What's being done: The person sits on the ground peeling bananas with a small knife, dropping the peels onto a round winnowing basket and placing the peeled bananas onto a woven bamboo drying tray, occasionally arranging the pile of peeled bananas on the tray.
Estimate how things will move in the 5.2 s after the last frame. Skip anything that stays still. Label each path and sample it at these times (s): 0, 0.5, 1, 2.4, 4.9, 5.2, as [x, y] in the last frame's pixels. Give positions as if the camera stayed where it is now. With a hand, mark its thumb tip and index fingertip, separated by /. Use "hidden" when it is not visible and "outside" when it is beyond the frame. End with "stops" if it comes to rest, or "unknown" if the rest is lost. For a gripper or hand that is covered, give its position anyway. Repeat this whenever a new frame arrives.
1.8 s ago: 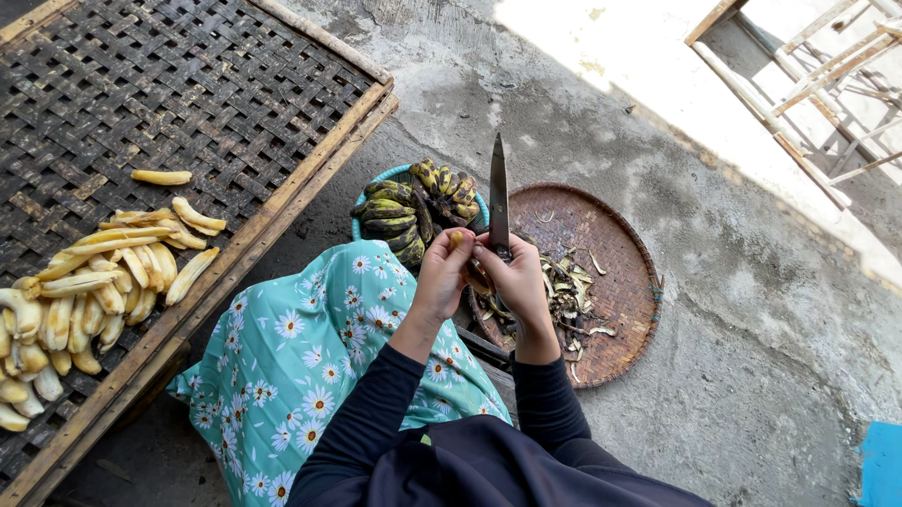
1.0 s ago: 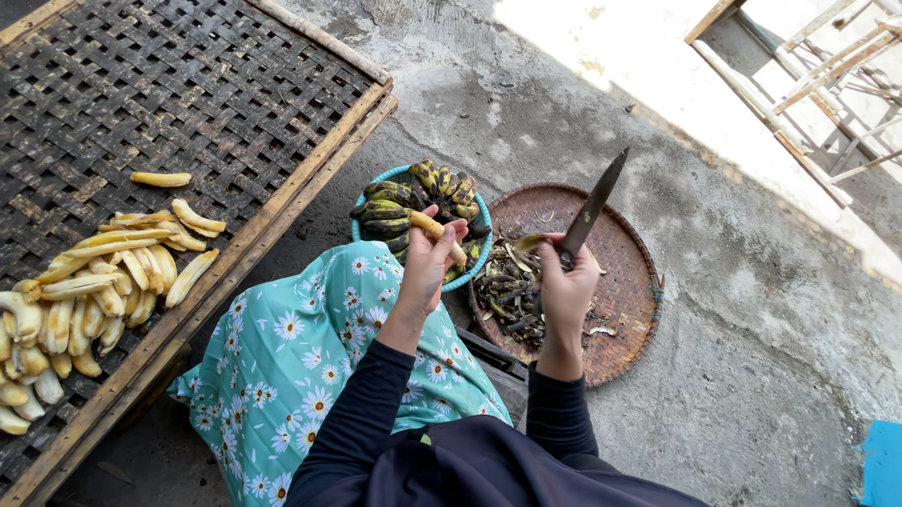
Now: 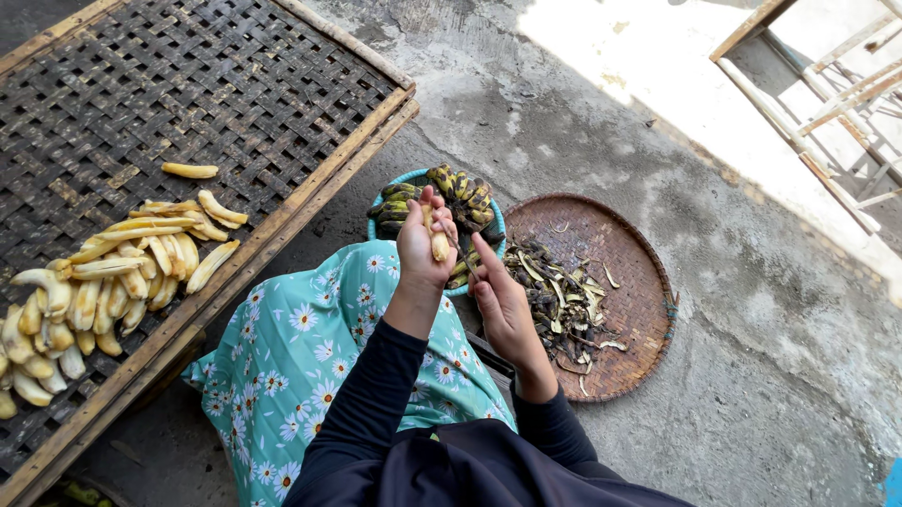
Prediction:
knife: [471, 270] [426, 277] [410, 267] [278, 158] [518, 215] [515, 238]
small banana: [435, 234] [430, 232] [421, 241] [289, 223] [218, 207] [218, 207]
left hand: [408, 200]/[427, 191] [390, 191]/[415, 179] [387, 200]/[410, 189] [275, 181]/[287, 171] unknown
right hand: [477, 281]/[478, 236] [455, 299]/[447, 251] [445, 290]/[437, 245] [327, 168]/[290, 137] [511, 245]/[519, 235] [499, 249]/[508, 241]

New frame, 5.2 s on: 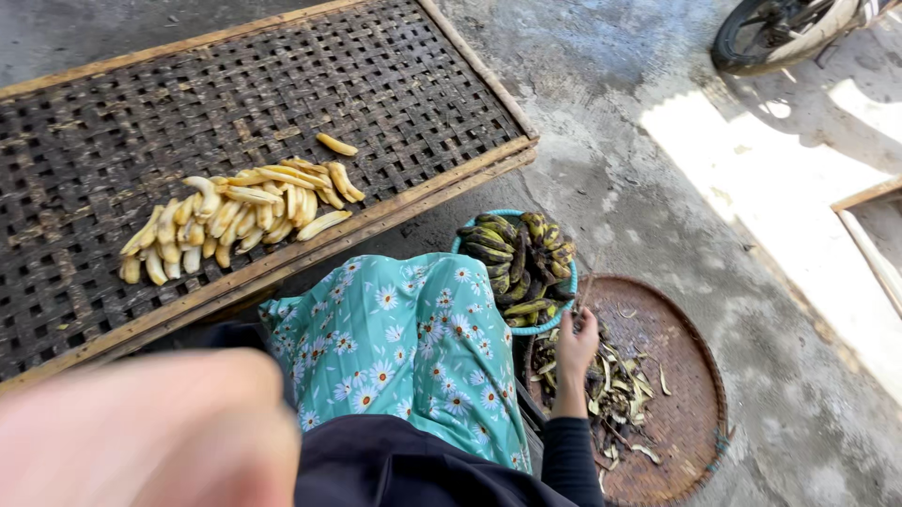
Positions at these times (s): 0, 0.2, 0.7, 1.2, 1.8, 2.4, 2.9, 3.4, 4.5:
knife: [582, 303] [548, 258] [538, 251] [545, 246] [545, 264] [543, 257] [589, 303] [603, 392] [249, 130]
small banana: hidden hidden hidden [515, 275] [530, 280] [538, 275] [554, 274] [385, 159] [188, 157]
left hand: [203, 464]/[96, 481] [441, 206]/[433, 180] [516, 233]/[509, 220] [525, 251]/[512, 231] [545, 278]/[548, 260] [537, 279]/[545, 260] [548, 274]/[547, 256] [371, 141]/[364, 138] [180, 134]/[165, 140]
right hand: [563, 307]/[574, 303] [535, 271]/[545, 267] [512, 257]/[532, 255] [517, 253]/[524, 253] [550, 298]/[580, 268] [545, 296]/[560, 270] [604, 306]/[577, 305] [628, 372]/[609, 366] [232, 188]/[248, 164]

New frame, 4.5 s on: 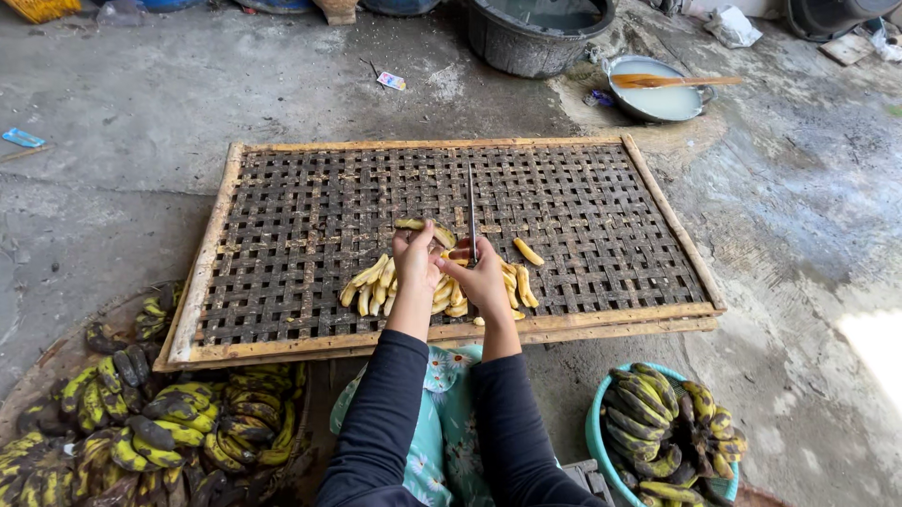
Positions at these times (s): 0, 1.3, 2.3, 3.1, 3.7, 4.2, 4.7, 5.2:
knife: [472, 223] [498, 236] outside outside hidden hidden hidden hidden
small banana: [426, 230] [437, 235] [501, 248] [525, 270] [575, 325] [635, 198] [717, 294] [822, 466]
left hand: [430, 213]/[416, 213] [433, 226]/[413, 221] [502, 238]/[496, 237] [538, 252]/[535, 246] [591, 308]/[587, 304] [631, 157]/[618, 149] [732, 270]/[722, 265] [866, 469]/[851, 462]
right hand: [441, 261]/[458, 246] [456, 249]/[475, 238] outside outside outside outside outside outside

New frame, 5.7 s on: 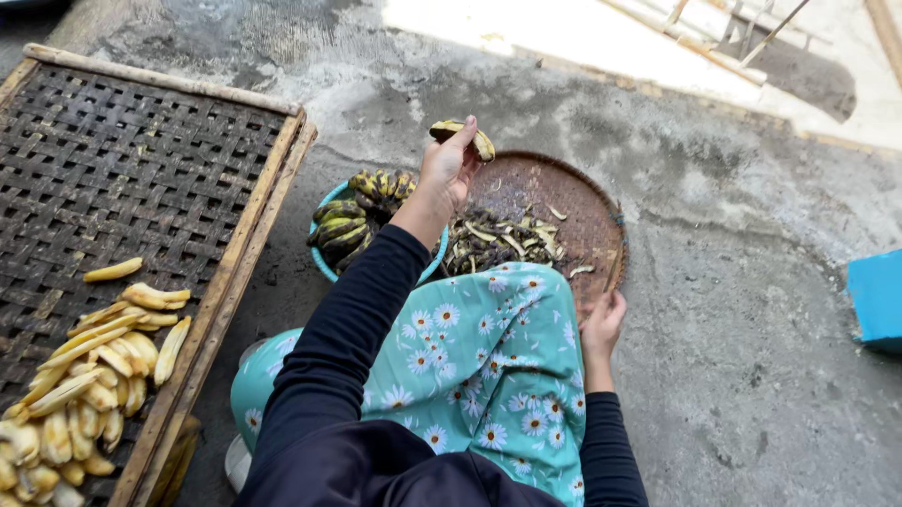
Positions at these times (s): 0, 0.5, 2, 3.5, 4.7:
knife: [615, 275] [424, 194] [459, 179] [493, 178] [412, 206]
small banana: [464, 137] [414, 151] [410, 233] [396, 230] [370, 220]
left hand: [471, 115]/[466, 122] [412, 133]/[418, 140] [407, 230]/[419, 212] [400, 233]/[397, 217] [352, 216]/[363, 203]
right hand: [611, 291]/[616, 277] [444, 207]/[446, 161] [470, 193]/[458, 176] [481, 196]/[486, 191] [403, 238]/[404, 216]

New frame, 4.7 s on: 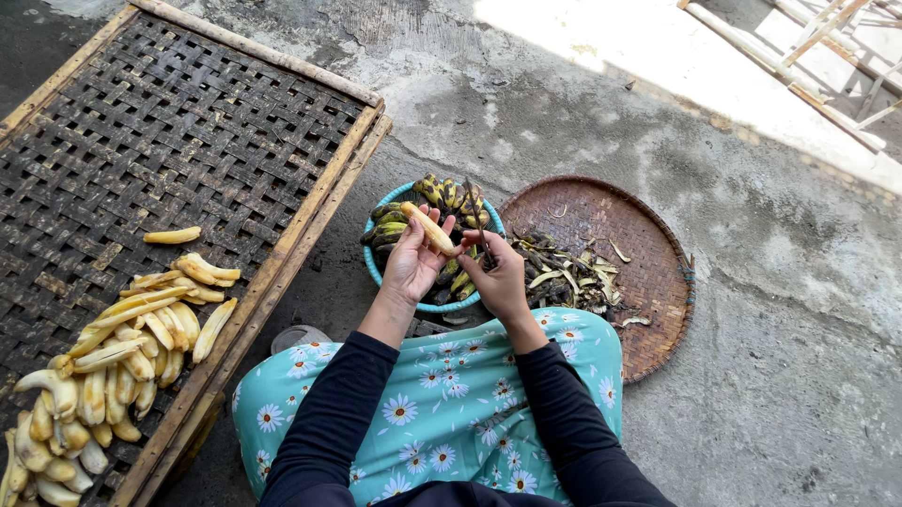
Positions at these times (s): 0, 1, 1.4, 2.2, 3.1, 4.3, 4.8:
knife: [478, 225] [445, 247] [397, 268] [406, 250] hidden [554, 207] [489, 237]
small banana: [430, 230] [406, 245] [394, 241] [410, 244] [431, 237] [191, 281] [191, 281]
left hand: [412, 221]/[424, 208] [376, 216]/[392, 206] [362, 213]/[382, 203] [385, 212]/[401, 209] [451, 214]/[448, 210] [481, 273]/[472, 249] [448, 227]/[450, 216]
right hand: [460, 257]/[467, 234] [457, 266]/[452, 232] [430, 291]/[417, 252] [434, 276]/[425, 240] [465, 254]/[457, 213] [539, 223]/[552, 212] [481, 240]/[497, 209]

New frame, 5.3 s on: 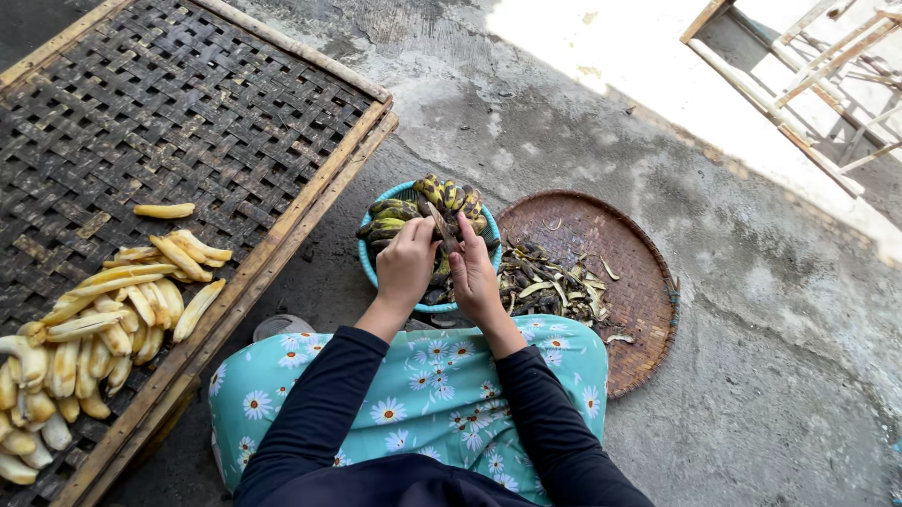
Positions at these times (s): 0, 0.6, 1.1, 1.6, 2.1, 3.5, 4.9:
knife: [445, 232] [484, 252] [523, 238] [519, 228] [513, 231] [553, 234] [559, 238]
small banana: [428, 225] [434, 218] [417, 221] [461, 253] [460, 247] [452, 249] [415, 221]
left hand: [438, 241]/[430, 224] [432, 216]/[424, 197] [418, 218]/[413, 210] [457, 248]/[468, 236] [449, 240]/[462, 234] [459, 260]/[456, 230] [395, 205]/[399, 187]
right hand: [453, 255]/[464, 220] [499, 237]/[476, 244] [531, 231]/[524, 238] [498, 230]/[499, 234] [487, 237]/[479, 230] [518, 235]/[527, 227] [542, 231]/[559, 221]

